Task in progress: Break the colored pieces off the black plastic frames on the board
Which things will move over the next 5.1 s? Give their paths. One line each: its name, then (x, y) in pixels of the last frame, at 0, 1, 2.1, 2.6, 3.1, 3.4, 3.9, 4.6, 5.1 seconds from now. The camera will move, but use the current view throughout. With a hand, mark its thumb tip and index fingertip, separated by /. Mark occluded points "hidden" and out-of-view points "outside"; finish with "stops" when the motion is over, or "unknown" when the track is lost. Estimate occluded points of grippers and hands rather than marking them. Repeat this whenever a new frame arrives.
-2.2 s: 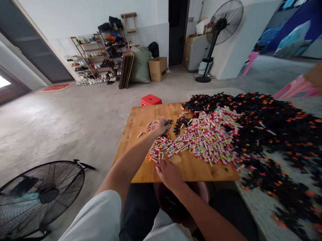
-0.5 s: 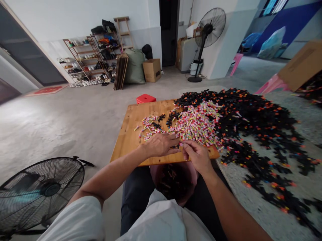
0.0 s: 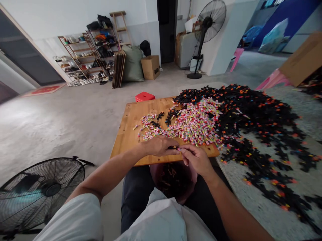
black plastic piece: (160, 116) (159, 111) (142, 140) (150, 139) (151, 139) (152, 138) (154, 139) (162, 142) hidden
small colorful tube: hidden (154, 144) (158, 142) (160, 144) (161, 146) (162, 147) (164, 148) (170, 151) (180, 179)
left hand: (179, 154)/(178, 152) (161, 113)/(158, 114) (143, 133)/(144, 136) (149, 130)/(151, 134) (150, 129)/(152, 134) (150, 129)/(152, 134) (151, 128)/(151, 133) (157, 131)/(158, 135) (139, 122)/(138, 120)
right hand: (181, 149)/(178, 150) (156, 149)/(155, 150) (156, 142)/(155, 145) (161, 146)/(162, 144) (162, 147)/(162, 145) (163, 148)/(163, 145) (163, 152)/(165, 148) (171, 152)/(172, 152) (182, 174)/(182, 176)

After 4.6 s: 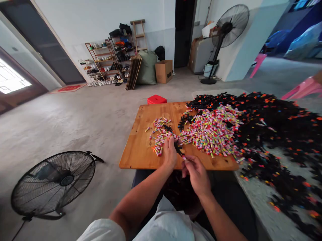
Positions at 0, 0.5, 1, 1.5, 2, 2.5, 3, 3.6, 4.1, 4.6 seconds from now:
small colorful tube: (185, 159) (192, 190) hidden hidden hidden hidden hidden hidden hidden hidden
black plastic piece: (168, 128) (168, 128) (168, 128) (170, 124) (175, 135) (176, 134) (177, 136) (179, 135) (180, 136) (183, 136)
small colorful tube: hidden hidden hidden hidden (183, 140) (186, 148) (189, 148) (191, 147) (191, 149) (204, 155)
left hand: (172, 136)/(173, 140) (152, 124)/(151, 123) (176, 123)/(176, 122) (172, 127)/(171, 126) (176, 129)/(175, 133) (184, 131)/(179, 134) (186, 132)/(181, 136) (187, 132)/(182, 136) (188, 134)/(183, 137) (189, 132)/(187, 137)
right hand: (187, 160)/(186, 160) (195, 184)/(195, 187) (181, 154)/(177, 154) (175, 147)/(174, 148) (185, 143)/(183, 142) (187, 148)/(185, 148) unknown

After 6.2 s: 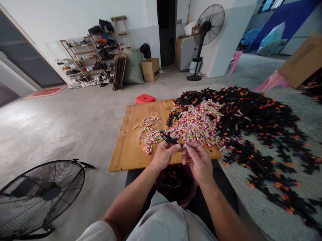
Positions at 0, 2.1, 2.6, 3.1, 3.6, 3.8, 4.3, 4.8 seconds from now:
black plastic piece: hidden (166, 119) (161, 129) (163, 141) (173, 148) (174, 149) (174, 152) (174, 151)
small colorful tube: hidden hidden hidden (171, 140) (178, 149) (179, 150) (181, 152) (181, 150)
right hand: (188, 148)/(186, 145) (179, 149)/(177, 152) (171, 141)/(171, 144) (169, 141)/(169, 142) (179, 147)/(177, 144) (179, 149)/(177, 146) (181, 151)/(177, 149) (182, 148)/(178, 147)

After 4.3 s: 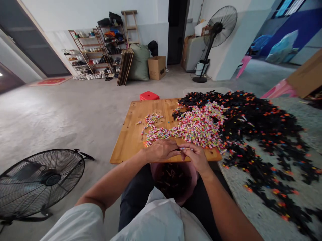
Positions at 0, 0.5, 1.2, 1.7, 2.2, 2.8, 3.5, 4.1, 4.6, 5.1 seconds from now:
black plastic piece: hidden hidden hidden hidden (178, 116) (172, 121) (178, 142) (180, 145) (180, 148) hidden
small colorful tube: hidden hidden hidden hidden hidden (156, 146) (185, 139) (186, 144) (186, 149) hidden
left hand: (181, 154)/(179, 153) (183, 153)/(180, 152) (184, 154)/(179, 153) (178, 121)/(177, 122) (178, 117)/(179, 117) (171, 123)/(171, 121) (182, 145)/(183, 141) (183, 151)/(183, 145) (183, 153)/(182, 150) (199, 166)/(199, 164)
right hand: (184, 150)/(179, 147) (185, 147)/(181, 146) (184, 150)/(184, 152) (180, 162)/(179, 167) (159, 146)/(154, 141) (159, 151)/(156, 150) (187, 140)/(184, 137) (188, 145)/(185, 144) (185, 149)/(183, 150) (187, 180)/(184, 178)

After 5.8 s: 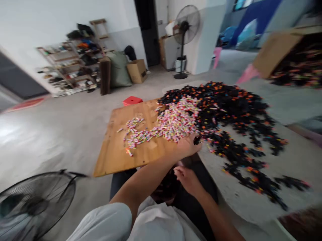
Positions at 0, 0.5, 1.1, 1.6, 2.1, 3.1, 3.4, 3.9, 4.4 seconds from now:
black plastic piece: (197, 140) (110, 169) (129, 169) (137, 173) (142, 175) hidden hidden hidden hidden
small colorful tube: (129, 153) (126, 154) (130, 168) (142, 170) (146, 173) hidden hidden hidden hidden
black plastic piece: hidden hidden hidden hidden hidden hidden hidden (225, 150) (190, 155)
left hand: (198, 145)/(195, 139) (113, 174)/(115, 168) (131, 175)/(133, 167) (138, 180)/(142, 170) (142, 180)/(146, 172) unknown
right hand: (176, 171)/(172, 172) (127, 156)/(128, 155) (133, 168)/(136, 165) (145, 167)/(144, 166) (148, 171)/(148, 170) (212, 147)/(217, 144) (210, 150)/(211, 150) (223, 150)/(231, 150) (187, 156)/(186, 152)

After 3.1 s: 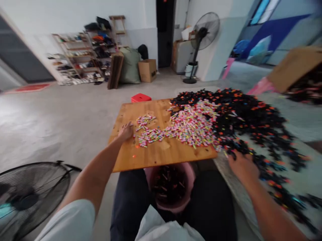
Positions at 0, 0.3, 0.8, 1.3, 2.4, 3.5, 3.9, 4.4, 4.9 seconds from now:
black plastic piece: hidden hidden (246, 160) (213, 160) (133, 157) (159, 162) (163, 165) (166, 167) (167, 169)
small colorful tube: hidden hidden hidden hidden (153, 145) (165, 161) (170, 164) (171, 165) (172, 167)
right hand: (231, 155)/(235, 153) (229, 158)/(229, 158) (243, 159)/(252, 161) (209, 161)/(208, 157) (157, 145)/(154, 146) (165, 164)/(163, 161) (169, 166)/(168, 164) (172, 166)/(170, 165) (173, 170)/(169, 168)

